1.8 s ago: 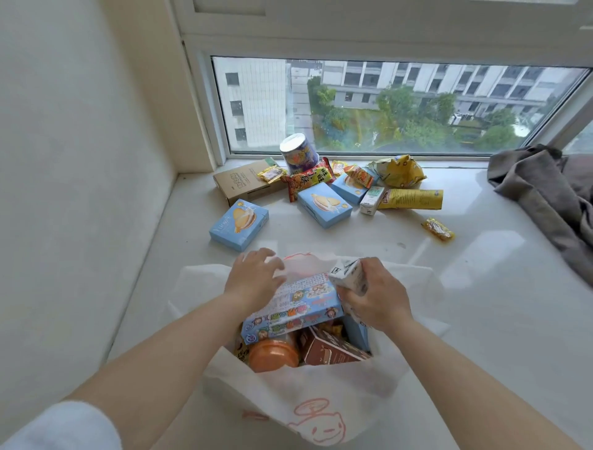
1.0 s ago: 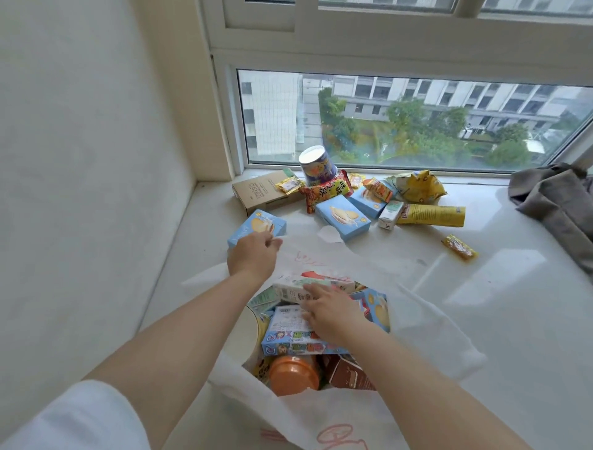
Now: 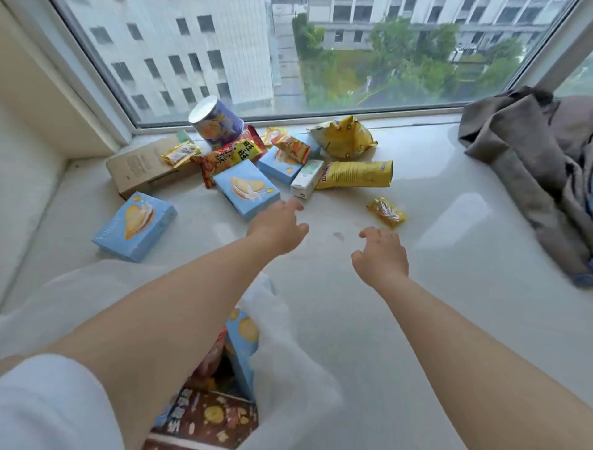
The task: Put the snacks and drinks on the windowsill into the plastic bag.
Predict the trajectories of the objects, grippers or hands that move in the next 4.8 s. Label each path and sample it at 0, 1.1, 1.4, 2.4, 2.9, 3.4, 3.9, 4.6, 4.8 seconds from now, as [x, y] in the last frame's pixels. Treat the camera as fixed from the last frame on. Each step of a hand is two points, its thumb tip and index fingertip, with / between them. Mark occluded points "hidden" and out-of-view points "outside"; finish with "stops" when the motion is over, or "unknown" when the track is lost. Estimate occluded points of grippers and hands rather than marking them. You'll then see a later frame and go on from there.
small white milk carton: [308, 178] [315, 178] [315, 176] [311, 136] [312, 149] [310, 170] [38, 358] outside outside
small orange snack packet: [292, 148] [292, 148] [292, 148] [284, 137] [286, 149] [275, 166] [71, 236] [34, 368] [59, 334]
long yellow YAO snack pack: [357, 174] [363, 175] [362, 184] [350, 160] [356, 182] [381, 254] [294, 312] outside outside
puffy yellow cartoon snack bag: [343, 137] [343, 137] [343, 137] [347, 129] [355, 143] [370, 182] [207, 231] outside outside
small yellow-orange snack packet: [386, 212] [347, 185] [339, 190] [341, 162] [344, 183] [355, 227] [289, 279] outside outside
left hand: [307, 219]/[302, 204] [314, 194]/[299, 177] [317, 187]/[297, 174] [312, 142]/[290, 136] [315, 161]/[293, 156] [310, 183]/[289, 175] [175, 277]/[145, 250] [89, 420]/[101, 348] [119, 369]/[114, 316]
right hand: [362, 245]/[363, 229] [352, 184]/[352, 176] [343, 189]/[351, 168] [339, 165]/[340, 145] [344, 183]/[350, 167] [343, 229]/[363, 221] [245, 320]/[249, 275] outside outside

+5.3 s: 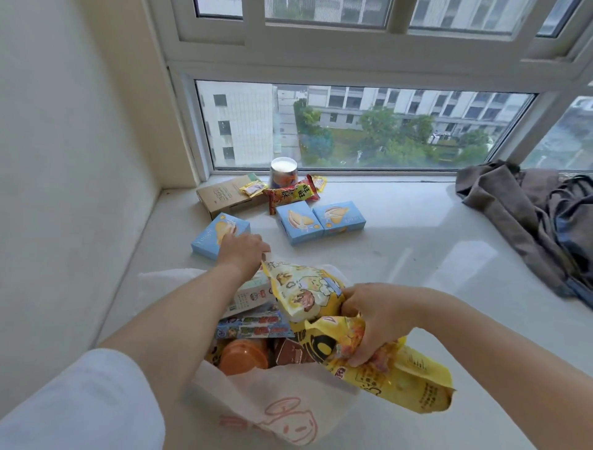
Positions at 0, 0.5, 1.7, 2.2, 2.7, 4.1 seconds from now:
white plastic bag: [269, 371] [276, 365] [274, 366] [263, 363] [272, 346] [283, 350]
long yellow YAO snack pack: [380, 364] [346, 344] [274, 311] [277, 329] [330, 282] [315, 301]
puffy yellow cartoon snack bag: [306, 290] [275, 277] [302, 267] [315, 261] stops
small yellow-orange snack packet: [366, 345] [326, 322] hidden hidden hidden hidden
left hand: [257, 247]/[270, 246] [256, 221]/[248, 226] [279, 224]/[276, 210] [259, 353]/[293, 299] [326, 306]/[330, 259] [202, 310]/[173, 276]
right hand: [339, 361]/[336, 328] [302, 334]/[305, 306] [310, 241]/[312, 240] [369, 311]/[369, 309] [395, 266]/[386, 271] [347, 271]/[351, 255]

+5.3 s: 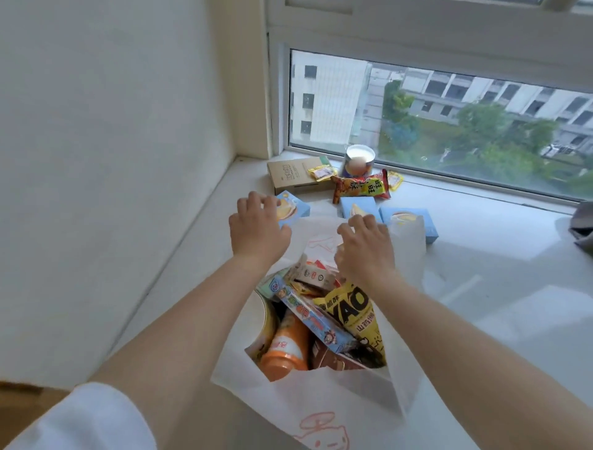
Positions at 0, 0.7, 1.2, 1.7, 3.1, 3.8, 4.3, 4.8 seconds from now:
white plastic bag: [315, 353] [321, 330] stops
light blue biscuit box: [289, 209] [283, 206] [288, 211] [317, 181] [323, 205] [325, 206] [340, 176] [345, 168]
red and yellow rice cracker bag: [361, 186] [361, 186] [359, 189] [383, 198] [375, 219] [373, 221] [387, 200] [398, 167]
small yellow sachet: [322, 172] [322, 172] [322, 172] [335, 168] hidden [323, 180] [335, 147] [336, 119]
small yellow sachet: [395, 180] [395, 180] [395, 180] [395, 180] [399, 209] [378, 203] hidden hidden
left hand: [282, 220]/[271, 198] [301, 210]/[292, 196] [309, 216]/[299, 188] [331, 195]/[331, 160] [332, 197]/[318, 185] [329, 197]/[324, 181] [344, 167]/[336, 149] [354, 152]/[337, 118]
right hand: [339, 246]/[341, 227] [345, 196]/[349, 192] [363, 192]/[359, 178] [375, 201]/[382, 190] [364, 218]/[375, 211] [364, 218]/[373, 207] [378, 193]/[393, 190] [383, 163]/[396, 157]

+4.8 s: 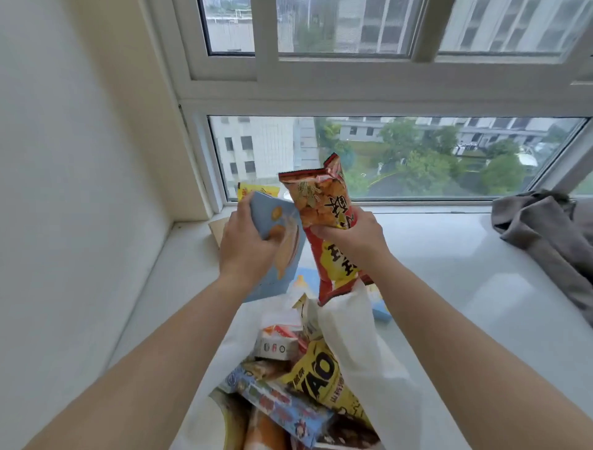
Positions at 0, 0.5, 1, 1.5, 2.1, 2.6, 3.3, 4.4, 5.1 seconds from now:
white plastic bag: [315, 380] [315, 380] [315, 380] [315, 380] [301, 393] [307, 389] [311, 412] [298, 430] [340, 359]
light blue biscuit box: [275, 243] [269, 366] [291, 345] [278, 359] [285, 359] stops
light blue biscuit box: [378, 304] [378, 304] [378, 304] [378, 304] [378, 304] [378, 304] [378, 304] [378, 304] [376, 288]
red and yellow rice cracker bag: [329, 227] [318, 331] [341, 359] [341, 358] [300, 335] [250, 391] [251, 424] stops
small yellow sachet: [257, 191] [253, 302] [270, 323] [251, 327] [227, 331] [227, 331] [221, 330] [222, 354] hidden
left hand: [282, 223]/[256, 191] [281, 342]/[255, 305] [288, 368]/[272, 326] [287, 388]/[297, 341] [184, 355]/[186, 358] [172, 348]/[167, 379] [184, 348]/[189, 356] [184, 314]/[184, 321] [292, 282]/[284, 279]
right hand: [313, 228]/[324, 218] [293, 341]/[313, 311] [324, 355]/[347, 342] [323, 352]/[347, 337] [277, 337]/[305, 315] [218, 416]/[230, 355] [234, 316]/[231, 312] [242, 312]/[238, 313] [353, 279]/[357, 284]

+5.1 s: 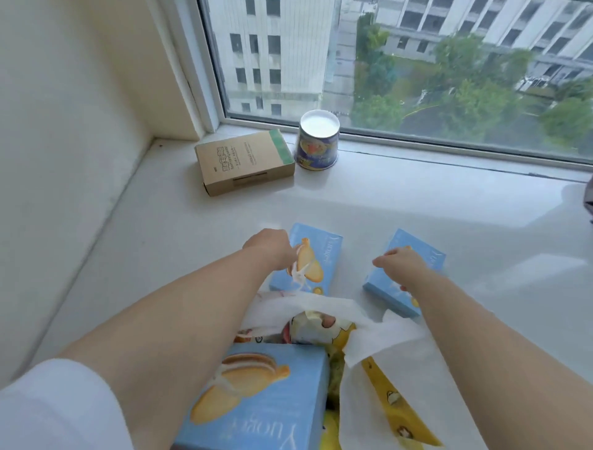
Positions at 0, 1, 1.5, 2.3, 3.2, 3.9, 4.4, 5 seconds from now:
white plastic bag: [357, 371] [357, 371] [357, 371] [357, 371] [265, 395] [264, 385] [268, 386] [283, 369]
light blue biscuit box: [309, 262] [327, 252] [281, 209] [197, 424] [201, 378] stops
light blue biscuit box: [406, 272] [377, 248] [418, 208] [374, 418] [275, 312] [173, 334] [208, 312] [236, 292]
left hand: [293, 251]/[283, 243] [332, 240]/[312, 236] [279, 184]/[251, 170] [195, 441]/[212, 384] [166, 321]/[165, 313] [139, 273]/[130, 295] [153, 279]/[148, 291] outside
right hand: [379, 261]/[382, 265] [377, 245]/[382, 250] [435, 210]/[436, 210] [412, 449]/[442, 416] [303, 356]/[318, 329] [174, 362]/[164, 303] [195, 322]/[195, 279] outside

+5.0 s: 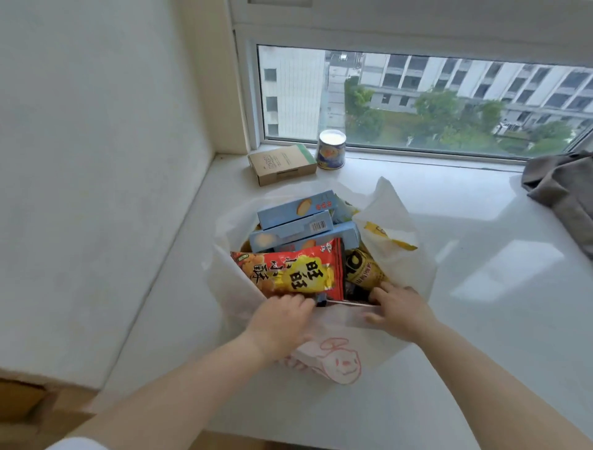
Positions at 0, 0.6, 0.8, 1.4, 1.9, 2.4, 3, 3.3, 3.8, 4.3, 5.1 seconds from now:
white plastic bag: [320, 292] [316, 295] [312, 297] [313, 301] [309, 307] [314, 286] [326, 276] [330, 273] [330, 273] hidden hidden
brown cardboard box with green stripe: [282, 163] [282, 163] [282, 163] [282, 163] [282, 163] [282, 163] [282, 163] [282, 163] [282, 163] [282, 162] [281, 183]
purple cup with white top: [331, 149] [331, 149] [331, 149] [331, 149] [331, 149] [331, 149] [331, 149] [331, 149] [331, 149] [328, 148] [338, 176]
left hand: [311, 333]/[311, 302] [262, 369]/[265, 377] [291, 321]/[269, 336] [213, 240]/[219, 239] [218, 224]/[220, 232] [228, 172]/[236, 197] [252, 169]/[242, 176] [287, 148]/[279, 149] [291, 152]/[286, 150] [298, 168]/[288, 150] [300, 186]/[284, 162]
right hand: [361, 311]/[371, 295] [415, 328]/[420, 331] [382, 305]/[393, 308] [373, 240]/[375, 256] [358, 238]/[366, 253] [425, 164]/[421, 170] [429, 144]/[428, 159] [373, 147]/[376, 157] [336, 147]/[338, 149] [318, 150]/[329, 129] [327, 167]/[331, 149]

